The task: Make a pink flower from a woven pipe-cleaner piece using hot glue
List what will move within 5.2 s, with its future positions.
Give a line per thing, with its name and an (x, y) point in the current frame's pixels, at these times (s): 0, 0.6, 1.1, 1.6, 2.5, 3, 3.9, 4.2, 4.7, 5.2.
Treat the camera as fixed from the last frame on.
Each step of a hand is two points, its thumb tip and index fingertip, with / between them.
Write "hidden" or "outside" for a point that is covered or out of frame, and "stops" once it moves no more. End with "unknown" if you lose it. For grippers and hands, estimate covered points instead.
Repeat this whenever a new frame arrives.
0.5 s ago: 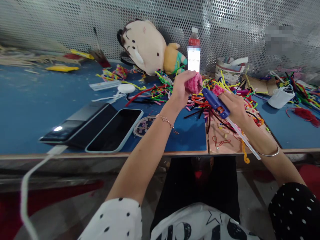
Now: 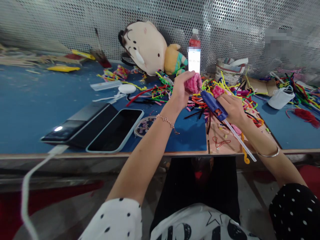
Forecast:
pink woven pipe-cleaner piece: (194, 83) (192, 82) (179, 73) (176, 70) (199, 85) (194, 106) (198, 107) (198, 108) (197, 107) (200, 104)
blue hot glue gun: (214, 105) (212, 106) (222, 95) (226, 92) (193, 118) stops
smartphone in light blue case: (117, 130) (117, 130) (117, 130) (117, 130) (117, 130) (117, 130) (77, 122) (62, 122) (69, 121) (94, 123)
black power bank with white cable: (78, 123) (78, 123) (78, 123) (78, 123) (78, 123) (78, 123) (90, 128) (93, 130) (95, 128) (118, 124)
left hand: (195, 68)/(197, 79) (193, 66)/(195, 78) (170, 58)/(180, 69) (172, 62)/(176, 72) (209, 92)/(201, 80) (142, 134)/(108, 114) (102, 137)/(22, 132) (77, 138)/outside (92, 142)/(16, 126) (113, 140)/(54, 126)
right hand: (214, 106)/(214, 106) (212, 107)/(213, 108) (213, 102)/(219, 103) (216, 101)/(219, 99) (206, 119)/(196, 103) (185, 123)/(187, 102) (190, 121)/(192, 102) (191, 123)/(193, 105) (190, 123)/(191, 105) (193, 119)/(193, 102)

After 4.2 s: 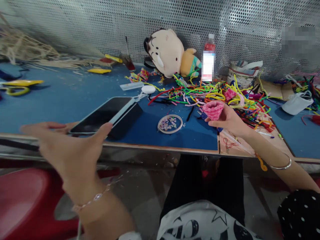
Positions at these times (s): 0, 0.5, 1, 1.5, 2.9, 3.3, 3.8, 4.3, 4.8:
pink woven pipe-cleaner piece: (213, 111) (212, 109) (215, 107) (222, 94) (221, 96) (221, 96) (215, 87) (196, 67) (203, 73)
blue hot glue gun: (207, 120) (207, 120) (207, 120) (207, 120) (207, 120) (207, 120) (207, 120) (214, 115) (211, 112)
smartphone in light blue case: (104, 116) (108, 116) (126, 118) (131, 117) stops
black power bank with white cable: (122, 123) (124, 122) (142, 120) (150, 121) stops
left hand: (112, 129)/(57, 117) (123, 134)/(75, 117) (138, 133)/(99, 118) (195, 118)/(189, 88) (224, 98)/(225, 91) (224, 99)/(225, 92) (219, 89)/(220, 82) (200, 66)/(195, 58) (208, 72)/(204, 64)
right hand: (206, 123)/(207, 107) (205, 123)/(206, 107) (208, 120)/(208, 104) (215, 108)/(218, 90) (223, 96)/(223, 92) (223, 97)/(224, 94) (228, 114)/(220, 110) (228, 114)/(217, 111) (228, 111)/(217, 110)

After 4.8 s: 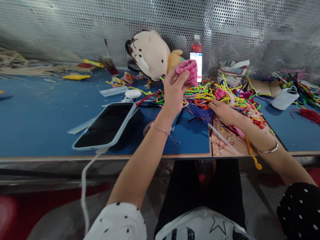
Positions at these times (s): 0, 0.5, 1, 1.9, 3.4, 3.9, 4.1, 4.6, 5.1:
pink woven pipe-cleaner piece: (188, 72) (194, 77) (201, 83) (210, 94) (207, 101) stops
smartphone in light blue case: (106, 125) (106, 125) (106, 125) (106, 125) (117, 118) (146, 132) (156, 137) (181, 148) (163, 124)
left hand: (192, 70)/(188, 63) (196, 74)/(196, 69) (205, 85)/(205, 76) (210, 98)/(215, 91) (135, 118)/(102, 106) unknown
right hand: (219, 111)/(209, 110) (216, 113)/(206, 111) (216, 114)/(204, 112) (212, 98)/(213, 93) (207, 105)/(207, 96) stops

